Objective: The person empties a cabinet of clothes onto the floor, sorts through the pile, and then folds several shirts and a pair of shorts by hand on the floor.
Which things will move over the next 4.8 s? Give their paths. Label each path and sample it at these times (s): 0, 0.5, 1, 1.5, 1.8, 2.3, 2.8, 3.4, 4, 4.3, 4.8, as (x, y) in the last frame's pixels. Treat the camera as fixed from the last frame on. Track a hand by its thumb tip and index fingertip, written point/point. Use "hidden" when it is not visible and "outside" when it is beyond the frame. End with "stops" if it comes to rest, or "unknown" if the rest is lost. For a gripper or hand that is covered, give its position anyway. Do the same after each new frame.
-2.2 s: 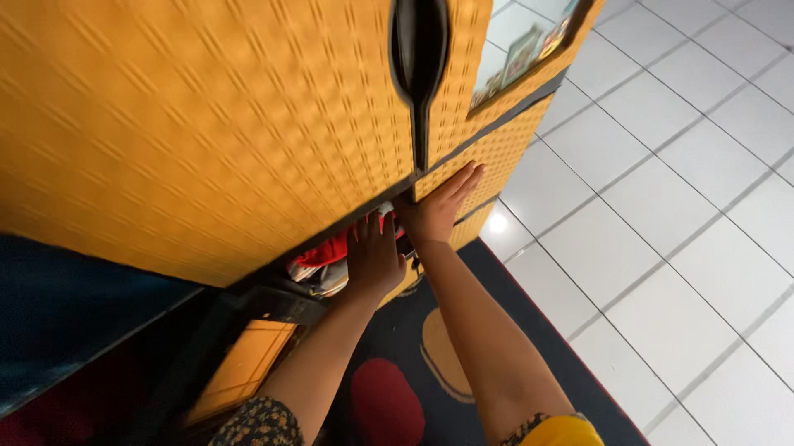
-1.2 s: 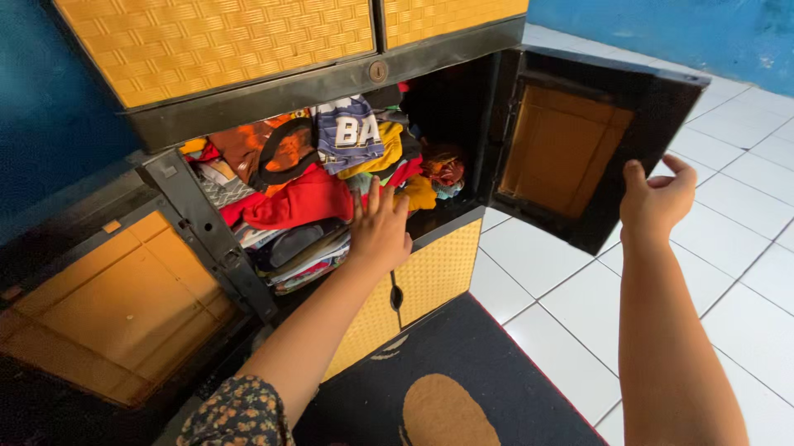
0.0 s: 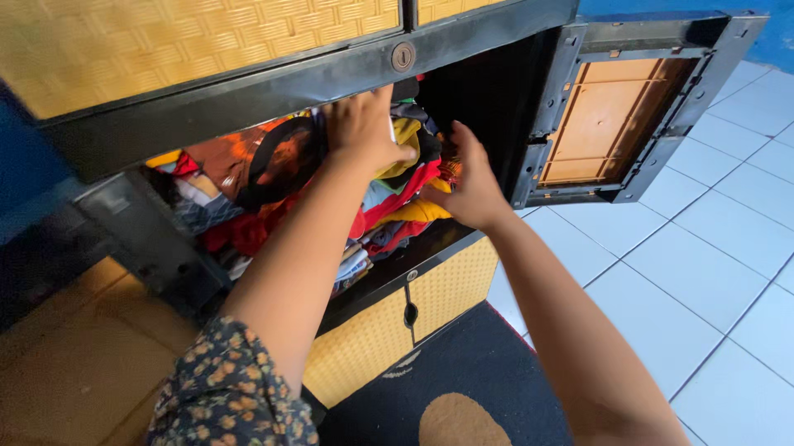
bundle of navy jersey, yellow and black clothes: (403, 136) (398, 131) (406, 133) (533, 220) (584, 331) (544, 367) (507, 387) stops
bundle of camouflage, red and mustard clothes: (403, 201) (403, 201) (403, 201) (403, 201) (403, 201) (403, 201) (403, 201) (421, 154) (413, 152) (430, 169) (511, 268)
left hand: (409, 158)/(386, 68) (387, 129)/(370, 93) (399, 132)/(390, 111) (514, 273)/(509, 244) (552, 368)/(556, 336) (507, 391)/(520, 364) (521, 332)/(528, 318) (429, 207)/(413, 128) (396, 162)/(405, 145) (406, 190)/(418, 166) (517, 305)/(535, 279)
right hand: (423, 196)/(457, 122) (394, 194)/(416, 145) (467, 157)/(449, 160) (543, 218)/(524, 203) (593, 323)/(573, 308) (544, 373)/(565, 354) (528, 341)/(551, 320) (434, 215)/(465, 188) (437, 213)/(438, 201) (450, 241)/(450, 238) (541, 325)/(549, 318)

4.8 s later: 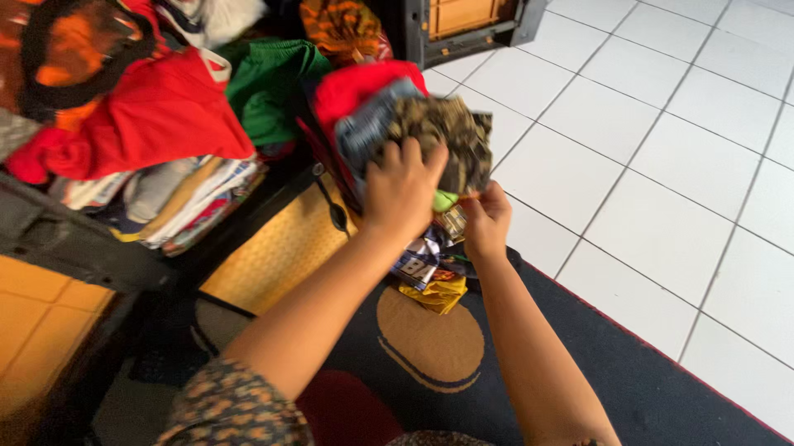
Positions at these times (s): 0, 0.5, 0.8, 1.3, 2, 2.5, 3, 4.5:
bundle of camouflage, red and mustard clothes: (403, 136) (468, 207) (469, 199) (464, 193) (470, 262) stops
bundle of green and red-orange patterned clothes: (279, 81) (279, 81) (279, 81) (279, 81) (319, 85) (322, 83) (367, 121) (440, 210)
left hand: (427, 181)/(435, 147) (462, 260)/(452, 209) (453, 254)/(447, 203) (455, 246)/(452, 211) (339, 156)/(316, 85) (327, 150)/(327, 95) (399, 178)/(406, 146) (439, 193)/(434, 172)
right hand: (463, 201)/(468, 191) (472, 238)/(496, 211) (454, 243)/(479, 209) (457, 250)/(473, 216) (370, 155)/(371, 114) (377, 160)/(373, 127) (423, 146)/(422, 135) (437, 230)/(455, 209)

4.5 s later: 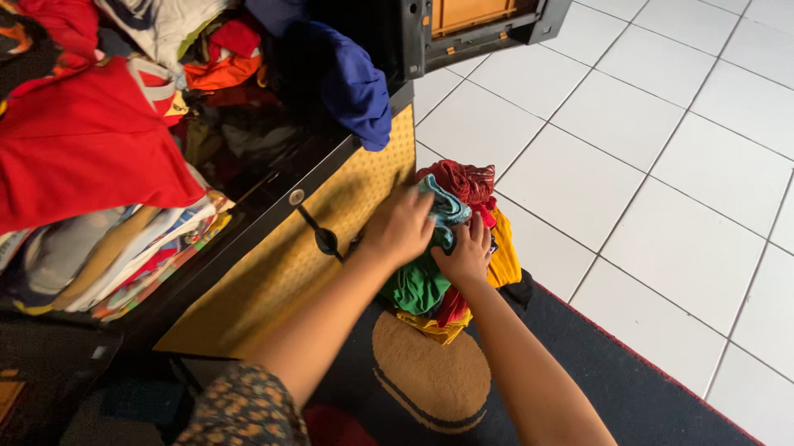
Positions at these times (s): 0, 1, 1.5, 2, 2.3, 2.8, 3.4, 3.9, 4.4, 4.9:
bundle of green and red-orange patterned clothes: (434, 242) (410, 258) stops
royal blue garment: (354, 87) (385, 115) (506, 229) (556, 261) stops
bunched navy and yellow garments: (283, 15) (283, 15) (283, 15) (328, 53) (369, 62) (507, 223) (581, 246) (530, 216) stops
left hand: (434, 217)/(428, 192) (400, 137)/(370, 124) (509, 244)/(487, 205) (364, 88)/(306, 36) (373, 89)/(357, 82) (464, 209)/(475, 209) (511, 245)/(510, 239) (388, 169)/(381, 155) (300, 144)/(284, 136) (299, 148)/(285, 136)
right hand: (434, 252)/(454, 227) (433, 249)/(452, 237) (538, 241)/(536, 243) (429, 262)/(459, 224) (433, 265)/(460, 227) (540, 238)/(504, 220) (608, 254)/(591, 242) (464, 202)/(466, 183) (317, 118)/(322, 98) (276, 112)/(269, 64)

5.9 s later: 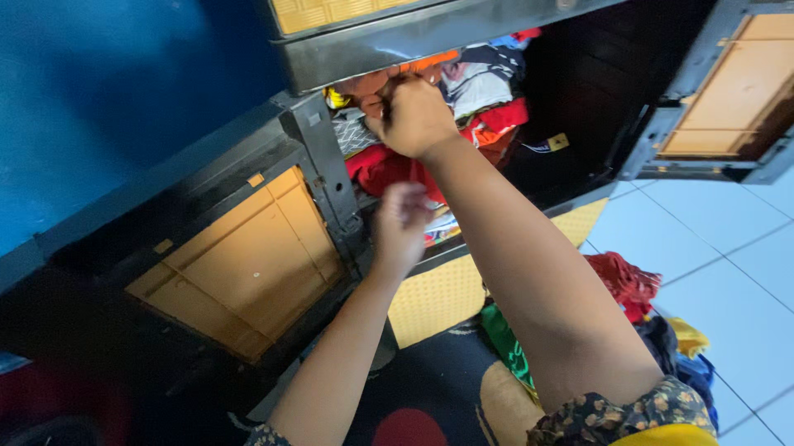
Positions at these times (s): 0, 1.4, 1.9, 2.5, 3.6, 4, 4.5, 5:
bundle of clothes with brown-orange printed shirt: (385, 97) (474, 131) (460, 137) (583, 252) (571, 303) (549, 287) stops
bundle of clothes with red and yellow shirt: (385, 171) (385, 171) (385, 171) (385, 171) (385, 171) (385, 171) (441, 147) (524, 196)
left hand: (425, 208)/(419, 188) (459, 188)/(437, 178) (408, 207)/(431, 177) (559, 291)/(510, 254) (508, 334)/(517, 294) (516, 326)/(517, 294) (448, 280)/(450, 263) (467, 254)/(461, 247)
right hand: (369, 116)/(376, 100) (582, 133)/(596, 88) (494, 145)/(497, 129) (586, 307)/(590, 286) (535, 370)/(534, 351) (518, 264)/(545, 207) (409, 198)/(419, 152) (552, 254)/(573, 246)

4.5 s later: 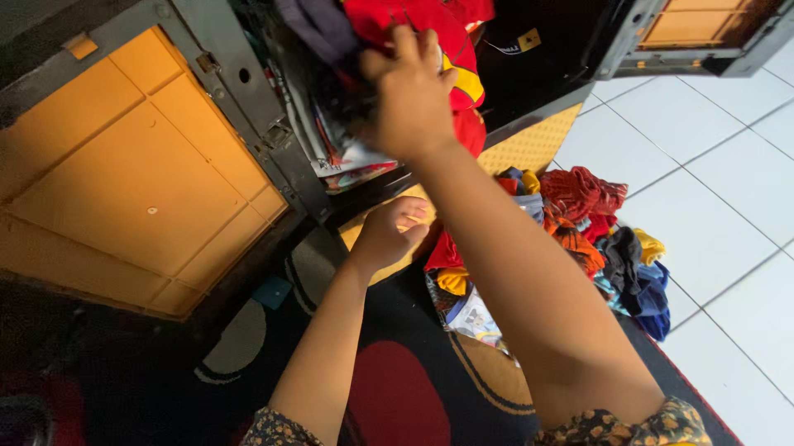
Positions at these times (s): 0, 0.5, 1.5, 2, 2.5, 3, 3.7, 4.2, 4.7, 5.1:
bundle of clothes with red and yellow shirt: (403, 62) (518, 120) (571, 204) (575, 210) (575, 210) (575, 210) (558, 234) (585, 291) (522, 307) (513, 304)
stack of folded clothes with blue jersey: (341, 155) (341, 155) (341, 155) (341, 155) (350, 99) (443, 171) (432, 306) (416, 350) stops
left hand: (423, 227)/(425, 207) (439, 196)/(433, 188) (549, 225)/(521, 182) (415, 179)/(415, 167) (377, 189)/(376, 176) (371, 210)/(384, 196) (415, 291)/(392, 280) (476, 279)/(461, 235) (434, 301)/(427, 289) (494, 192)/(486, 173)
right hand: (361, 131)/(366, 66) (541, 188)/(566, 176) (547, 251)/(562, 247) (443, 184)/(450, 116) (371, 162)/(358, 109) (496, 254)/(499, 205) (496, 325)/(474, 313) (586, 334)/(613, 288) (498, 358)/(497, 306) (526, 296)/(528, 271)

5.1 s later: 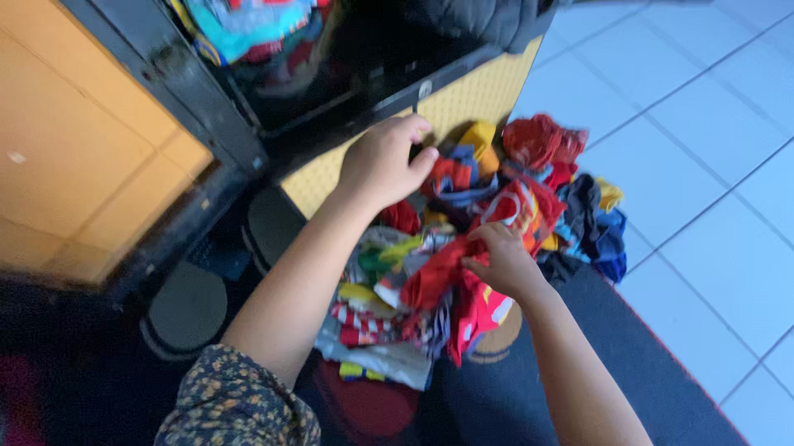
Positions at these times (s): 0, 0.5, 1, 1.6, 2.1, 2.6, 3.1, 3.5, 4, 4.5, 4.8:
bundle of clothes with red and yellow shirt: (453, 273) (439, 283) (439, 283) (439, 283) (439, 283) (439, 283) (439, 283) (439, 283) (439, 283) hidden hidden
dark grey padded jacket: (478, 20) outside (418, 35) (419, 60) (364, 7) (431, 53) (407, 56) (407, 46) (408, 32) outside outside
left hand: (433, 153)/(425, 132) (377, 88)/(358, 75) (326, 48)/(325, 49) (374, 59)/(310, 45) (326, 1)/outside (411, 109)/(432, 49) (364, 20)/(364, 10) (350, 11)/(332, 19) (313, 4)/outside (313, 15)/outside (315, 28)/outside
right hand: (472, 265)/(475, 239) (442, 60)/outside (429, 118)/(414, 97) (457, 144)/(438, 116) (426, 52)/(438, 52) (409, 182)/(399, 139) (398, 143)/(393, 19) (385, 145)/(392, 9) (427, 79)/(449, 2) (420, 13)/outside outside

